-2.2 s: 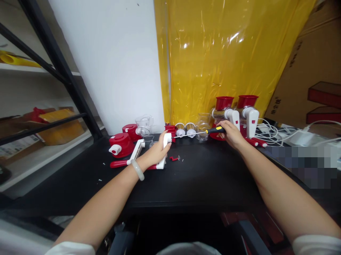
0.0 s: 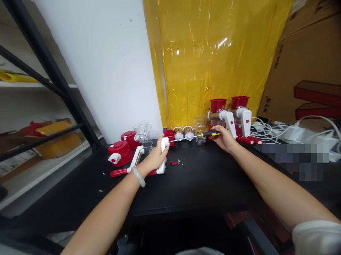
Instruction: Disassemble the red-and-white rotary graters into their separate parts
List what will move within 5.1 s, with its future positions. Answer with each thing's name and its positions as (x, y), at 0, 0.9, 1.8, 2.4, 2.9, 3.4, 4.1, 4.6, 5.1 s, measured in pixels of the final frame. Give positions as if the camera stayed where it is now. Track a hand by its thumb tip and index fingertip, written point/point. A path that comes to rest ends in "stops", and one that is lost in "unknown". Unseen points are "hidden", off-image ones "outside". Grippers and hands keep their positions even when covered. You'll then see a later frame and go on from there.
black and yellow screwdriver: (200, 135) (197, 138) (199, 137) (200, 138) (200, 138) (202, 136) (203, 138) (202, 142) (202, 144)
left hand: (168, 147)/(164, 137) (168, 146)/(164, 138) (169, 147)/(165, 138) (169, 147)/(165, 137) (170, 147)/(166, 137) (172, 149)/(170, 138) (172, 149)/(170, 138) (170, 151)/(168, 139) (168, 154)/(167, 153)
right hand: (214, 127)/(214, 129) (209, 129)/(210, 135) (213, 130)/(214, 132) (213, 127)/(213, 133) (214, 125)/(214, 133) (216, 126)/(219, 132) (217, 127)/(221, 132) (215, 129)/(220, 133) (213, 130)/(216, 134)

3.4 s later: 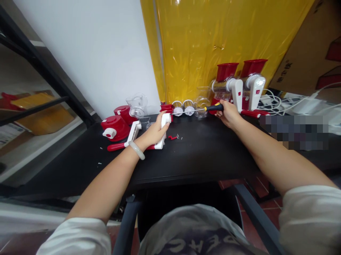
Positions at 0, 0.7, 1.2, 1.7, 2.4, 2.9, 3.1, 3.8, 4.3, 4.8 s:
black and yellow screwdriver: (202, 109) (203, 111) (202, 116) (201, 118) (201, 117) (202, 115) (203, 115) (197, 116) (194, 120) (194, 119)
white crank handle with red grip: (162, 132) (162, 132) (161, 133) (159, 137) (155, 146) (155, 147) (155, 147) (159, 139) (160, 134) (159, 121)
left hand: (169, 123)/(166, 113) (169, 123)/(166, 112) (166, 126)/(164, 114) (165, 129)/(164, 128) (175, 131)/(171, 129) (173, 133)/(171, 134) (174, 134)/(172, 135) (168, 126)/(166, 121) (166, 132)/(163, 131) (169, 126)/(167, 111)

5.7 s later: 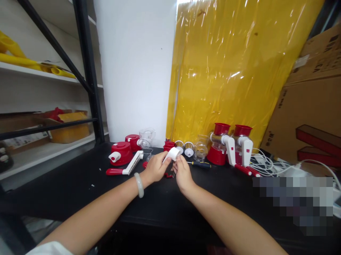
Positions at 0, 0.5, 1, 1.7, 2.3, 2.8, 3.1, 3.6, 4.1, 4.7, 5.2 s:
white crank handle with red grip: (170, 157) (171, 156) (167, 154) (160, 170) (159, 174) stops
white crank cover plate: hidden (175, 159) (172, 162) (180, 160) (178, 162) (175, 158) (152, 146) (142, 164) (139, 166) (142, 158) (142, 158)
left hand: (172, 157)/(173, 159) (171, 155)/(174, 159) (168, 151)/(172, 154) (167, 159)/(162, 166) (166, 159)/(159, 162) (172, 161)/(170, 161) (154, 146)/(152, 144) (139, 164)/(137, 167) (140, 162)/(136, 160) (164, 159)/(153, 165) (159, 175)/(157, 174)
right hand: (176, 155)/(173, 160) (178, 156)/(176, 163) (182, 156)/(181, 164) (188, 153)/(190, 160) (185, 154)/(186, 160) (184, 153)/(181, 159) (180, 155)/(179, 159) (178, 156)/(177, 160) (177, 157)/(176, 161) (177, 157)/(176, 161) (175, 159)/(175, 163)

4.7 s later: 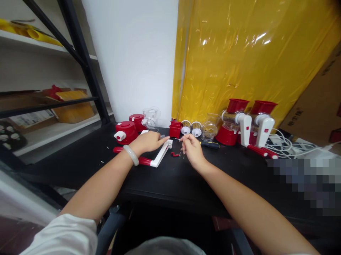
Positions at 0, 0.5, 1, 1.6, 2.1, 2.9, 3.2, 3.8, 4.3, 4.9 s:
left hand: (168, 139)/(157, 145) (164, 154)/(162, 153) (173, 149)/(171, 150) (174, 150)/(172, 152) (176, 150)/(170, 153) (175, 150)/(171, 153) (175, 152)/(170, 154) (173, 152)/(171, 153) stops
right hand: (182, 137)/(181, 141) (181, 139)/(180, 143) (178, 147)/(177, 146) (177, 146)/(177, 146) (177, 147)/(178, 148) (176, 148)/(176, 150) stops

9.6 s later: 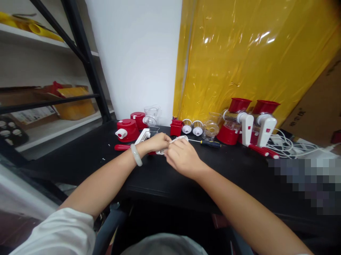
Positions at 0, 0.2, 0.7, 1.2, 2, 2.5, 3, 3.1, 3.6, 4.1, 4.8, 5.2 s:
white crank handle with red grip: (163, 149) (169, 144) (171, 144) (171, 144) (172, 145) (172, 146) stops
left hand: (172, 147)/(171, 150) (174, 145)/(170, 149) (173, 146)/(169, 148) (173, 146)/(169, 149) (176, 147)/(172, 149) (177, 149)/(172, 151) (177, 150)/(174, 151) (178, 150)/(175, 149) (178, 151)/(175, 150) (179, 152)/(182, 144) (179, 152)/(178, 150) (179, 152)/(177, 151)
right hand: (166, 154)/(168, 157) (182, 141)/(183, 144) (182, 149)/(182, 151) (181, 150)/(182, 152) (183, 141)/(184, 135) (180, 145)/(179, 139) (179, 146)/(180, 141) (179, 146)/(180, 141) (179, 147)/(181, 143) stops

